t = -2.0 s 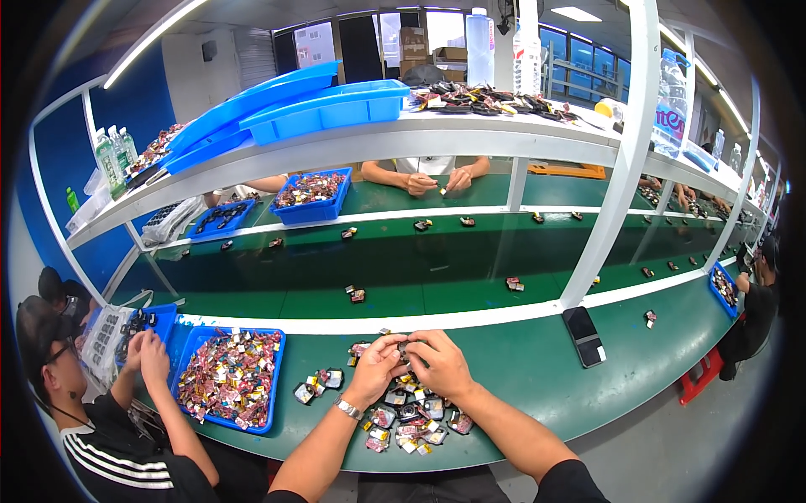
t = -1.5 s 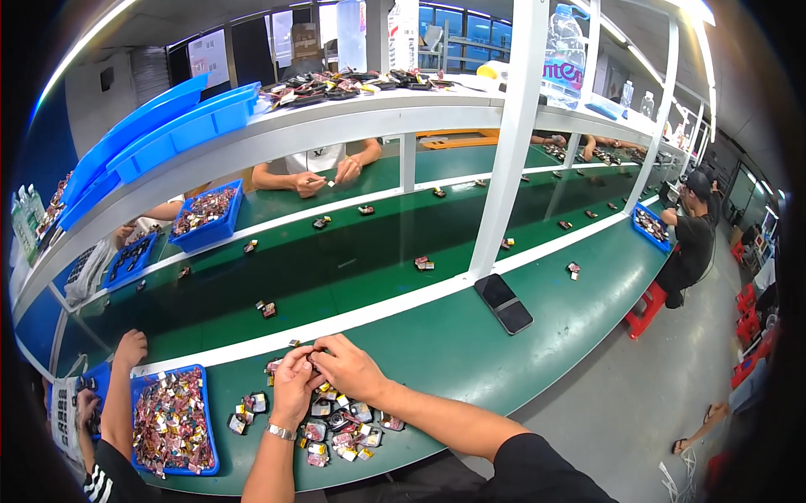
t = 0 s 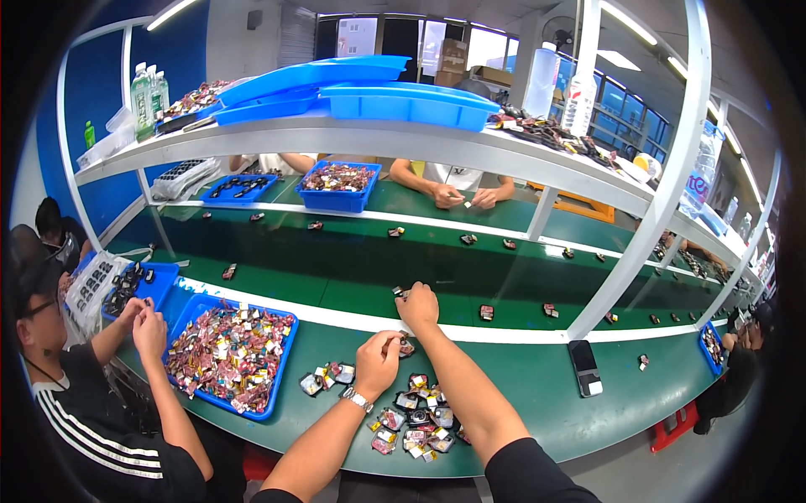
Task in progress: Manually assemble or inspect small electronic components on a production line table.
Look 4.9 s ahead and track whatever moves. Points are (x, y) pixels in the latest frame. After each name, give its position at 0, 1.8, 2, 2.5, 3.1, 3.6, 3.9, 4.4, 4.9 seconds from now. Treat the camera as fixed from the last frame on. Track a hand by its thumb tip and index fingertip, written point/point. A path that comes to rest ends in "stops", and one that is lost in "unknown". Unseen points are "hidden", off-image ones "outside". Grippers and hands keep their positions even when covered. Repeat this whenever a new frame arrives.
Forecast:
small black electronic module: (402, 293) (416, 357) (417, 356) (417, 353) (418, 355) (419, 356) (416, 356) (414, 358) (408, 348)
left hand: (396, 340)/(398, 336) (410, 356)/(417, 342) (412, 356)/(419, 342) (409, 354)/(416, 340) (413, 361)/(420, 343) (412, 359)/(421, 346) (409, 356)/(418, 344) (408, 357)/(416, 346) (404, 354)/(405, 342)
right hand: (397, 299)/(415, 293) (426, 361)/(428, 352) (424, 359)/(426, 349) (428, 362)/(427, 354) (424, 365)/(425, 359) (424, 368)/(424, 361) (421, 364)/(422, 358) (420, 365)/(418, 357) (408, 361)/(407, 351)

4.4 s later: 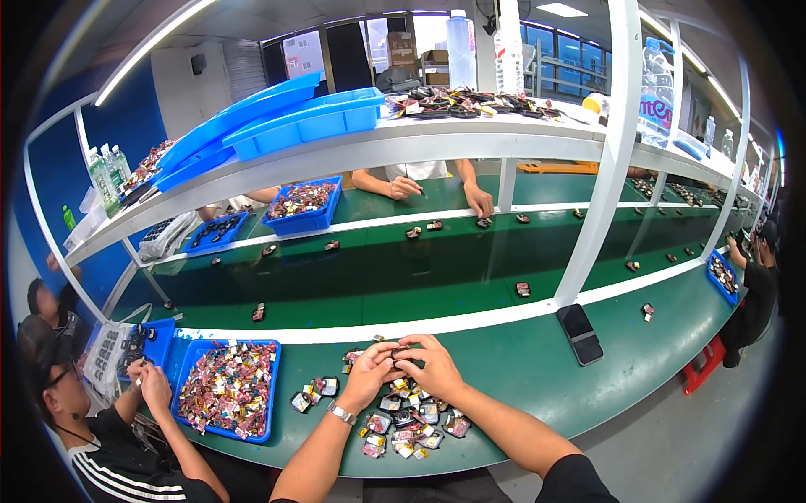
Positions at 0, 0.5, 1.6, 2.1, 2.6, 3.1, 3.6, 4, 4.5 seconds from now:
small black electronic module: (395, 358) (369, 351) (382, 360) (399, 359) (395, 358) (392, 357) (444, 296) (474, 296) (474, 296)
small black electronic module: (258, 312) (258, 312) (258, 312) (258, 312) (258, 312) (258, 312) (258, 312) (264, 314) (275, 311)
left hand: (391, 358)/(398, 346) (385, 356)/(385, 344) (385, 355)/(387, 342) (390, 355)/(394, 342) (390, 357)/(393, 343) (390, 355)/(394, 340) (400, 358)/(402, 357) (415, 371)/(411, 358) (409, 365)/(409, 361)
right hand: (404, 364)/(400, 356) (391, 363)/(388, 353) (400, 361)/(398, 352) (403, 358)/(400, 352) (400, 359)/(401, 355) (398, 366)/(398, 349) (420, 305)/(424, 281) (316, 319)/(327, 296) (339, 313)/(343, 292)

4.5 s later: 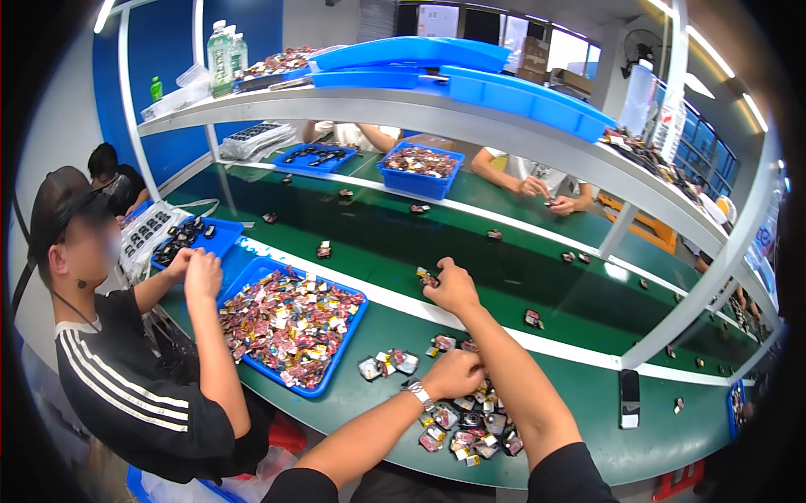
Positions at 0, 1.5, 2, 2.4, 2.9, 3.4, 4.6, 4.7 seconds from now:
small black electronic module: (428, 278) (491, 356) (487, 355) (482, 357) (475, 357) stops
left hand: (485, 370)/(484, 366) (469, 353)/(476, 343) (469, 354)/(477, 343) (470, 359)/(478, 346) (468, 353)/(475, 343) (468, 353)/(474, 343) (482, 352)/(487, 346) (478, 350)/(483, 344)
right hand: (431, 291)/(442, 272) (485, 368)/(490, 361) (483, 369)/(484, 363) (483, 367)/(485, 363) (479, 367)/(481, 361) (476, 366)/(477, 358) (490, 364)/(494, 353) (483, 364)/(488, 352)

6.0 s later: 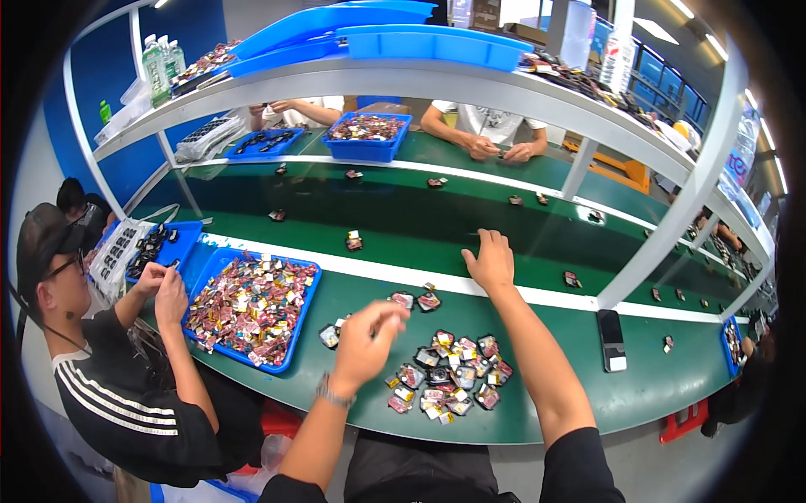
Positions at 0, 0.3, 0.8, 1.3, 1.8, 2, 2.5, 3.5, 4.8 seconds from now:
small black electronic module: (354, 240) (356, 243) (436, 292) (456, 305) (453, 306) (455, 308) (454, 308) (452, 313) (449, 313)
left hand: (398, 321)/(404, 315) (378, 374)/(382, 370) (391, 318)/(400, 317) (440, 305)/(447, 292) (442, 309)/(446, 296) stops
right hand: (463, 253)/(478, 233) (355, 253)/(377, 239) (438, 316)/(433, 272) (456, 316)/(458, 299) (458, 318)/(457, 306) (459, 318)/(458, 309) (458, 322)/(459, 312) (449, 322)/(451, 317) (451, 323)/(450, 312)

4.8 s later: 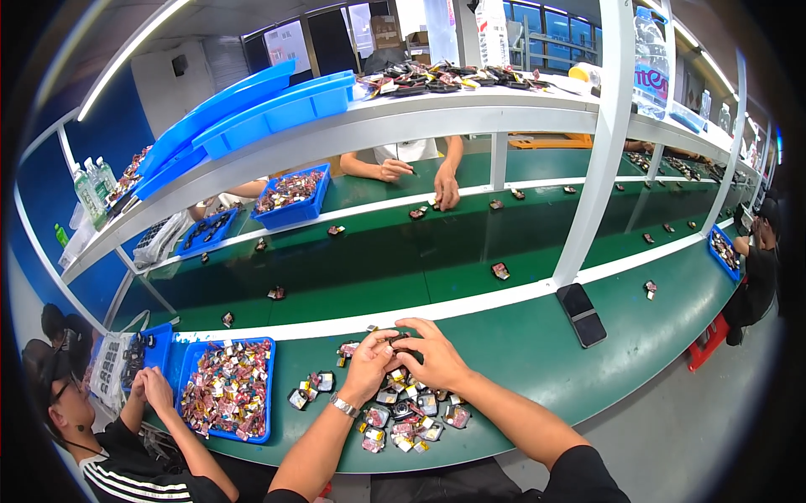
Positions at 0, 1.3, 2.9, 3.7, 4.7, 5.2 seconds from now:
small black electronic module: (395, 347) (389, 305) (485, 275) stops
small black electronic module: hidden (377, 343) (396, 343) stops
left hand: (392, 347)/(395, 334) (363, 330)/(362, 316) (389, 342)/(395, 328) (384, 350)/(387, 335) stops
right hand: (403, 355)/(397, 345) (399, 308)/(398, 296) (409, 347)/(398, 337) (395, 358)/(395, 352) (402, 353)/(399, 347) (401, 353)/(397, 343)

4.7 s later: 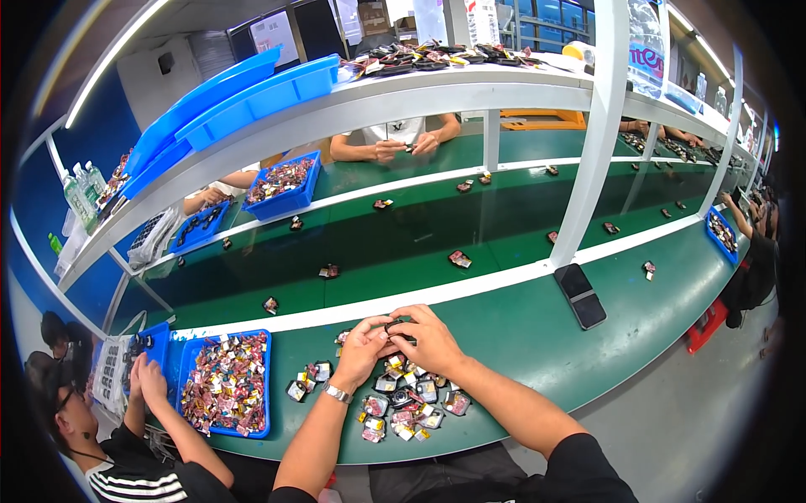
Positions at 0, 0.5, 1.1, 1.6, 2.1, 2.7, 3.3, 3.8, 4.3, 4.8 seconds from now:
small black electronic module: (390, 333) (388, 333) (389, 329) (389, 328) (389, 328) (390, 328) (407, 286) (420, 274) (433, 262) (433, 262)
small black electronic module: (329, 272) (329, 272) (329, 272) (329, 272) (329, 272) (329, 272) (329, 272) (353, 261) (310, 361) (347, 356)
left hand: (385, 332)/(389, 319) (383, 331)/(387, 318) (385, 330)/(389, 316) (385, 330)/(387, 317) (383, 330)/(387, 316) (384, 331)/(387, 317) (372, 320)/(372, 306) (381, 327)/(384, 322) (383, 324)/(398, 318) (383, 329)/(389, 316)
right hand: (398, 339)/(395, 332) (397, 339)/(393, 329) (398, 332)/(395, 324) (398, 334)/(394, 328) (398, 335)/(394, 326) (398, 337)/(395, 329) (407, 285)/(405, 271) (390, 268)/(393, 237) (411, 345)/(383, 304) (396, 335)/(388, 323)

